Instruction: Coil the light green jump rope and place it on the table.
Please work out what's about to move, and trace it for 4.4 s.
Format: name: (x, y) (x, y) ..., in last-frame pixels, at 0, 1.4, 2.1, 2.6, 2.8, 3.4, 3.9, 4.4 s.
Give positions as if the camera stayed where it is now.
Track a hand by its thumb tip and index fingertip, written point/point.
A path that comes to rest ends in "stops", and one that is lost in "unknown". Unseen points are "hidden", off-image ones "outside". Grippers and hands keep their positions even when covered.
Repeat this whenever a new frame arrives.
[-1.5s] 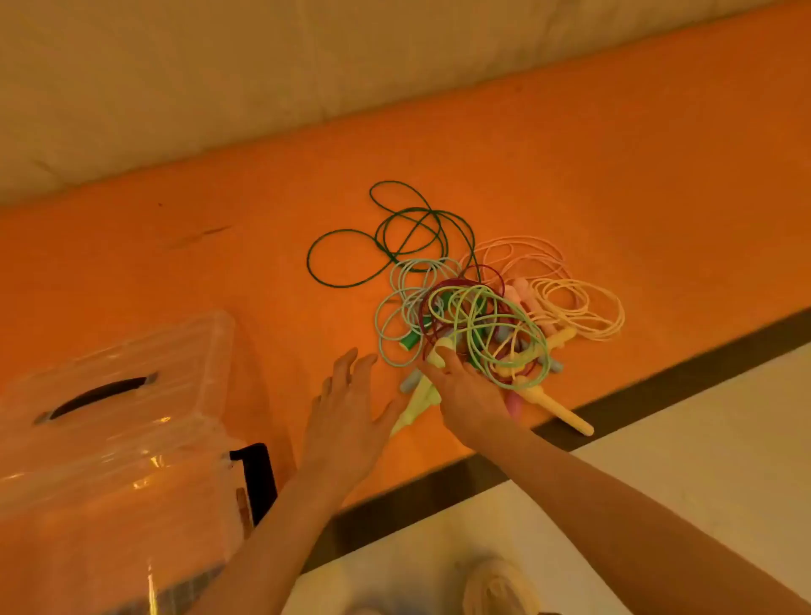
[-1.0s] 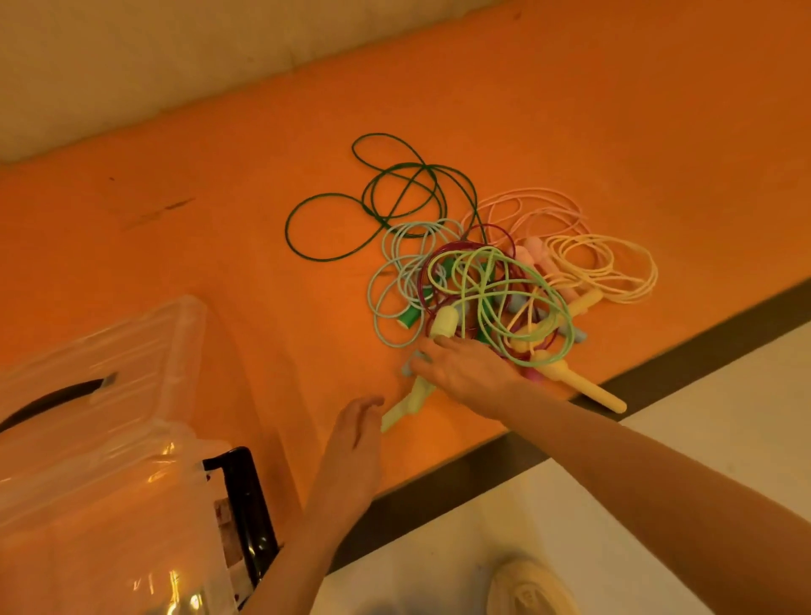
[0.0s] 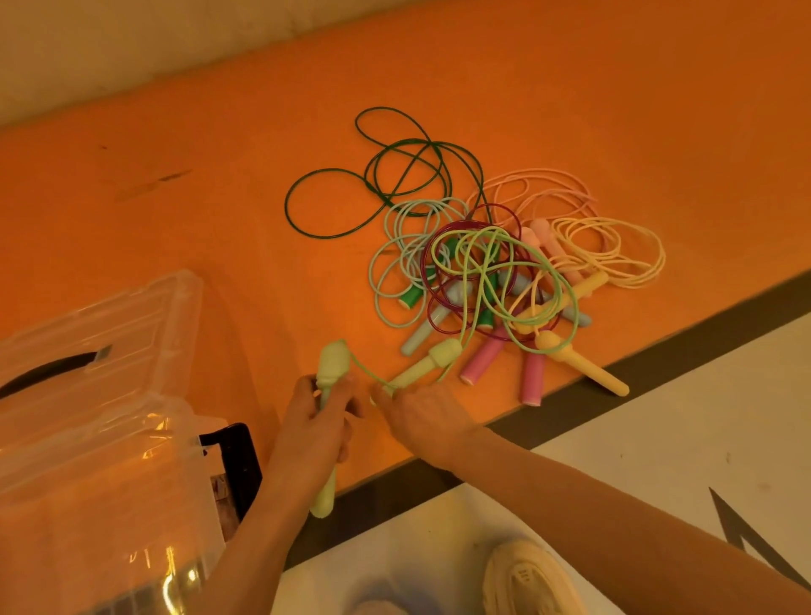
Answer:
light green jump rope: (441, 340) (476, 315) hidden outside outside outside hidden hidden
left hand: (353, 368)/(353, 377) (461, 528)/(429, 388) unknown

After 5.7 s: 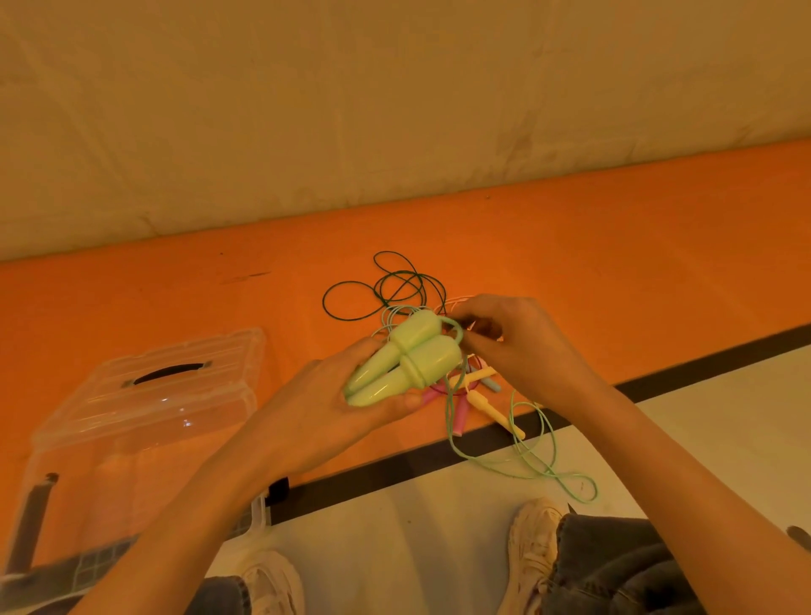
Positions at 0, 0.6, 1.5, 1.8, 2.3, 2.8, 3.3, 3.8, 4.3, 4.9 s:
light green jump rope: (423, 355) (440, 342) (432, 356) (440, 353) (444, 339) (446, 334) (407, 327) (393, 334) (319, 297) (411, 368)
left hand: (431, 396)/(412, 370) (436, 379)/(450, 364) (442, 396)/(403, 370) (442, 395)/(434, 344) (432, 377)/(418, 309) (436, 378)/(423, 301) (404, 353)/(394, 314) (394, 350)/(382, 292) (328, 306)/(303, 262) (405, 379)/(409, 320)
right hand: (451, 335)/(434, 325) (469, 313)/(449, 307) (464, 316)/(453, 304) (475, 302)/(464, 294) (484, 291)/(476, 282) (505, 275)/(484, 279) (414, 441)/(402, 440) (431, 434)/(429, 436) (400, 462)/(396, 472) (463, 462)/(457, 510)

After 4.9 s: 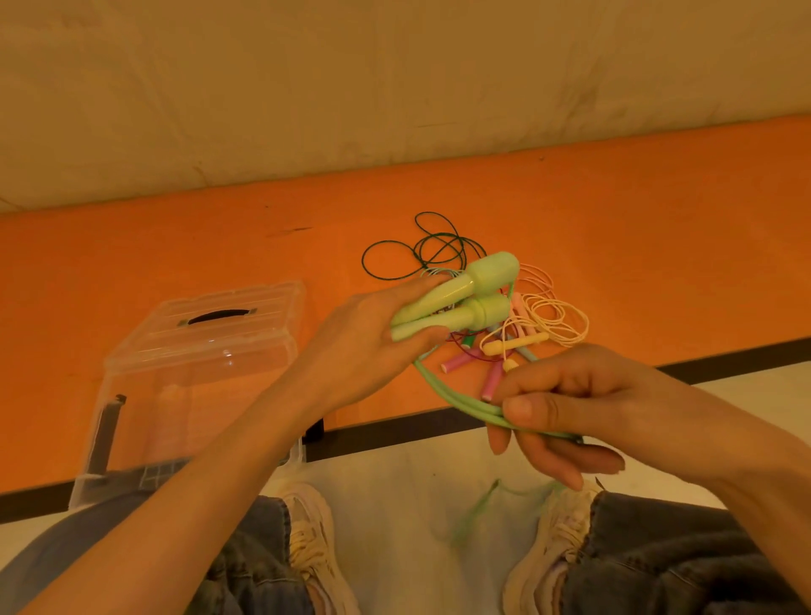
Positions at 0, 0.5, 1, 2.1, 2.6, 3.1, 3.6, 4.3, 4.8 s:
light green jump rope: (456, 317) (486, 326) (491, 315) (477, 366) (521, 416) (489, 397) (496, 412) (525, 366) (400, 267)
left hand: (448, 330)/(455, 272) (470, 326)/(485, 298) (485, 331)/(490, 288) (469, 397)/(469, 308) (491, 459)/(516, 341) (453, 404)/(472, 361) (461, 413)/(476, 371) (493, 391)/(481, 340) (417, 293)/(394, 287)
right hand: (507, 408)/(497, 455) (548, 322)/(531, 357) (558, 303)/(542, 334) (538, 233)/(544, 228) (509, 246)/(506, 247) (528, 254)/(523, 244) (519, 256)/(519, 252) (509, 285)/(515, 284) (501, 344)/(497, 345)

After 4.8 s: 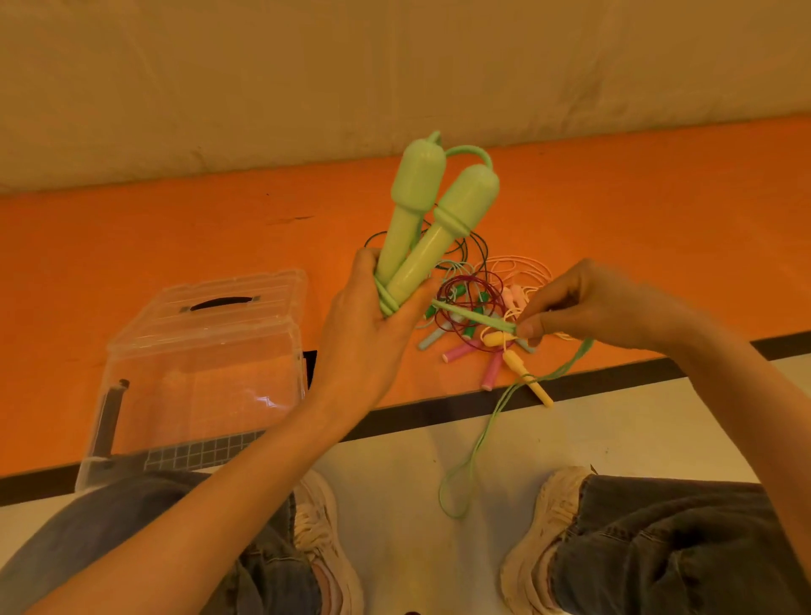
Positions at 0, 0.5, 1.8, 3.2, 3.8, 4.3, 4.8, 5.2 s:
light green jump rope: (418, 254) (430, 270) (462, 316) (484, 398) (519, 394) (463, 281) (411, 256) (406, 266)
left hand: (436, 279)/(413, 272) (450, 299)/(405, 262) (478, 358)/(415, 304) (498, 441)/(465, 364) (501, 420)/(500, 368) (474, 333)/(452, 308) (440, 297)/(416, 280) (435, 291)/(398, 286)
right hand: (514, 330)/(510, 331) (505, 361)/(499, 387) (534, 329)/(513, 363) (514, 243)/(514, 251) (512, 261)/(525, 268) (543, 276)/(540, 287) (527, 331)/(535, 359) (519, 353)/(516, 388)

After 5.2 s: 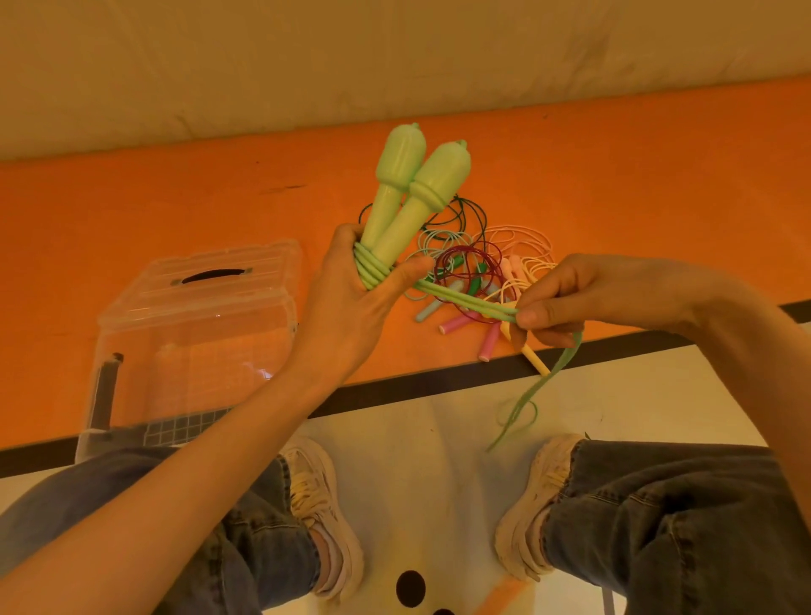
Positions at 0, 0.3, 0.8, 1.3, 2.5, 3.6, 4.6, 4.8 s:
light green jump rope: (400, 228) (424, 250) (427, 262) (407, 268) (490, 363) (440, 245) (394, 239) (348, 219)
left hand: (431, 255)/(392, 250) (463, 299)/(400, 256) (430, 298)/(382, 258) (399, 295)/(360, 267) (496, 388)/(477, 297) (452, 289)/(433, 266) (411, 249)/(386, 251) (367, 222)/(344, 233)
right hand: (518, 319)/(515, 355) (510, 326)/(518, 364) (490, 323)/(482, 365) (568, 277)/(551, 256) (496, 225)/(510, 226) (527, 228)/(527, 250) (490, 330)/(483, 351) (527, 318)/(506, 290)

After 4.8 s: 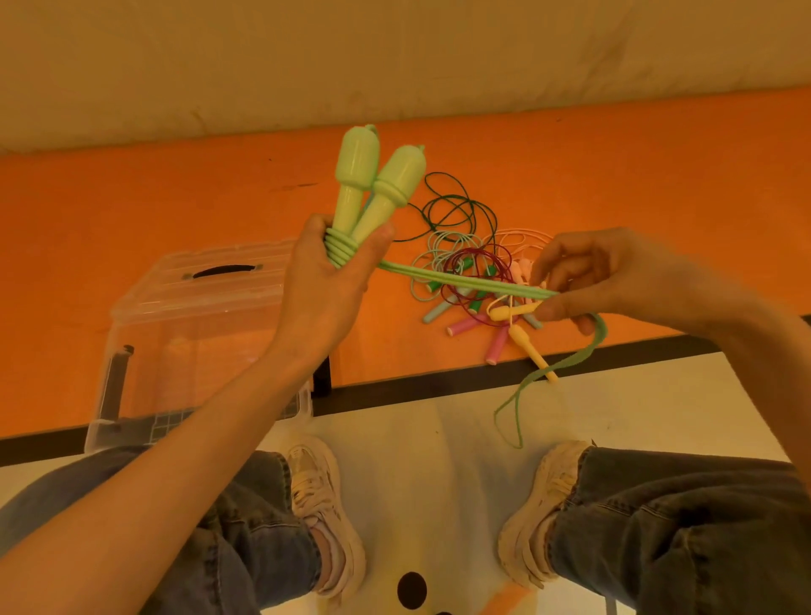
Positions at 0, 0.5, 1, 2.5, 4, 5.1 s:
light green jump rope: (365, 218) (393, 240) (422, 286) (501, 379) (404, 247) (428, 283)
left hand: (384, 222)/(359, 233) (418, 253)/(377, 241) (413, 320)/(382, 287) (492, 417)/(527, 319) (440, 275)/(398, 250) (430, 308)/(396, 275)
right hand: (543, 322)/(522, 294) (598, 323)/(560, 332) (582, 302)/(553, 310) (529, 237)/(529, 232) (534, 335)/(525, 354) (584, 311)/(558, 295)

